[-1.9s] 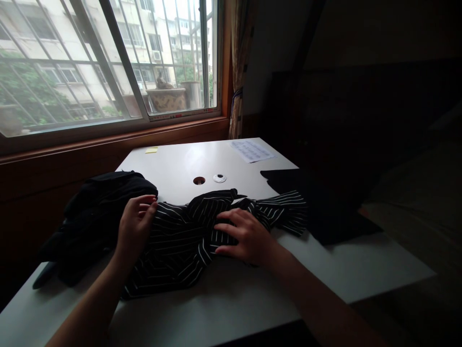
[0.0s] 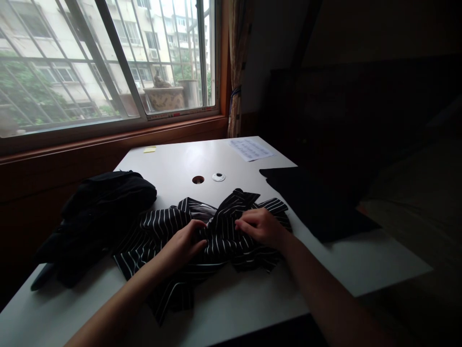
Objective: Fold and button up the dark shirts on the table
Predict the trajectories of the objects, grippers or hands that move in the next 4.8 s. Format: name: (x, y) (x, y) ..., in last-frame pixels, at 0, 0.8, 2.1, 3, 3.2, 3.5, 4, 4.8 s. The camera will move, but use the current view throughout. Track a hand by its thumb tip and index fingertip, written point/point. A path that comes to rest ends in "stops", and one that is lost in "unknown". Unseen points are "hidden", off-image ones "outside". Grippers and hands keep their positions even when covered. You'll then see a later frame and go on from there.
black shirt with white stripes: (209, 243) (207, 249) (207, 251) (208, 253) (208, 255) (207, 256) (204, 249) (203, 249)
left hand: (204, 241)/(206, 226) (210, 241)/(211, 239) (208, 239)/(207, 238) (209, 248)/(214, 253) (212, 252)/(217, 255) (206, 247)/(210, 251) (186, 221)/(190, 224) (187, 220)/(185, 212)
right hand: (240, 222)/(239, 233) (218, 239)/(208, 231) (217, 242)/(214, 242) (222, 244)/(215, 246) (222, 244)/(214, 247) (220, 246)/(212, 249) (243, 207)/(239, 207) (221, 231)/(217, 231)

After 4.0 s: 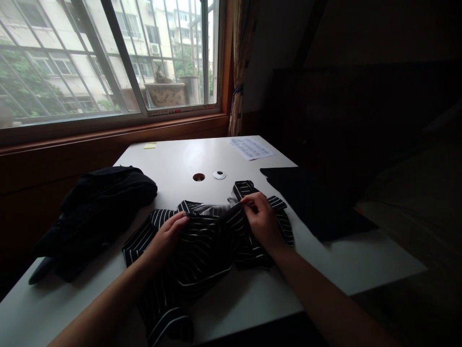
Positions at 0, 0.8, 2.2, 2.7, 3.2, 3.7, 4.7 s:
left hand: (189, 217)/(192, 221) (189, 217)/(187, 208) (209, 248)/(216, 241) (209, 250)/(215, 245) (207, 244)/(208, 245) (208, 240)/(213, 237) (208, 242)/(210, 240)
right hand: (246, 205)/(242, 205) (223, 228)/(219, 228) (223, 245)/(219, 242) (221, 248)/(221, 245) (220, 247)/(217, 244) (220, 240)/(218, 236) (220, 237)/(217, 233)

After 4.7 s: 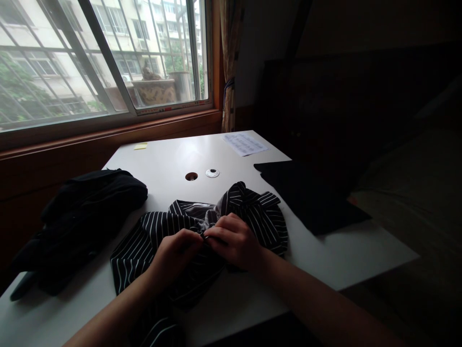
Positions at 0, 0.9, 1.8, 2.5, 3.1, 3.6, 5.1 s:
left hand: (198, 244)/(200, 242) (170, 215)/(166, 212) (174, 224)/(179, 218) (202, 240)/(206, 241) (207, 243)/(208, 243) (207, 244)/(210, 251) (205, 244)/(207, 246)
right hand: (210, 239)/(206, 235) (247, 199)/(243, 196) (215, 233)/(209, 231) (211, 235)/(210, 236) (214, 238)/(210, 240) (214, 239)/(209, 242) (214, 243)/(208, 241)

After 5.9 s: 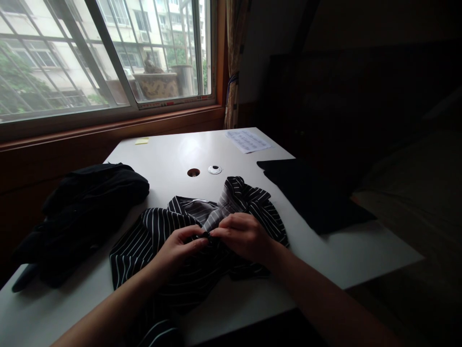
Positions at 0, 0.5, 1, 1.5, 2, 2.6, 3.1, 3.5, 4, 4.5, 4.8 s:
black shirt with white stripes: (201, 253) (198, 246) (189, 239) (184, 238) (185, 241) (184, 239) (189, 239) (190, 244) (191, 247) stops
left hand: (207, 240)/(206, 237) (190, 218)/(191, 218) (169, 211)/(169, 213) (159, 201)/(163, 206) (182, 221)/(181, 225) (172, 218)/(179, 209) (193, 237)/(202, 234) (173, 222)/(181, 223) (200, 235)/(207, 223) (205, 239)/(209, 239) (205, 238)/(206, 239)
right hand: (220, 235)/(213, 236) (249, 201)/(245, 199) (256, 198)/(253, 190) (216, 254)/(230, 250) (254, 196)/(256, 201) (217, 224)/(216, 224) (239, 206)/(239, 217) (229, 217)/(229, 224) (225, 227)/(221, 229) (220, 241)/(213, 234) (216, 243)/(209, 240)

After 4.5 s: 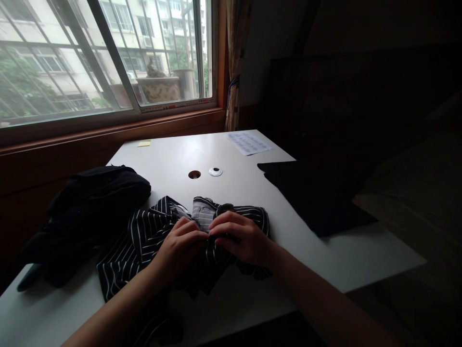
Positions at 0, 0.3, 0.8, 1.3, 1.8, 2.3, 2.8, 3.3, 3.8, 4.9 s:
black shirt with white stripes: (191, 251) (192, 250) (193, 253) (192, 253) (193, 253) (195, 249) (190, 247) (185, 244) (184, 237) (191, 248)
left hand: (205, 241)/(210, 241) (206, 240)/(207, 241) (203, 246)/(208, 245) (207, 248)/(207, 250) (203, 244)/(204, 246) (186, 223)/(186, 223) (171, 214)/(168, 214) (165, 206)/(163, 207) (157, 204)/(152, 205) (181, 216)/(185, 208)
right hand: (220, 243)/(213, 236) (216, 244)/(209, 242) (217, 250)/(213, 249) (219, 247)/(215, 251) (222, 246)/(213, 248) (250, 202)/(249, 202) (254, 204)/(254, 197) (226, 226)/(225, 216) (266, 197)/(261, 192) (212, 229)/(216, 231)

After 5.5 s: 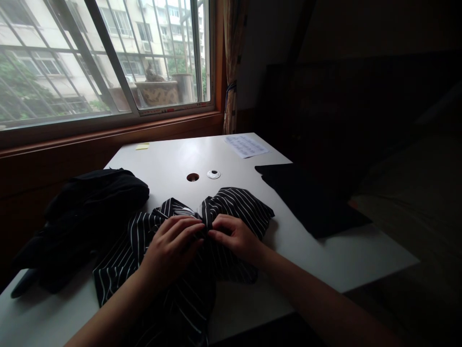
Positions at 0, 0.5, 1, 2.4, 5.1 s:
black shirt with white stripes: (189, 255) (189, 256) (190, 257) (194, 257) (231, 238)
left hand: (196, 240)/(204, 227) (202, 241)/(204, 236) (191, 243)/(200, 239) (180, 217)/(186, 217) (229, 204)/(230, 201)
right hand: (211, 234)/(213, 236) (209, 238)/(212, 239) (219, 225)/(224, 229) (229, 210)/(228, 196) (269, 185)/(264, 187)

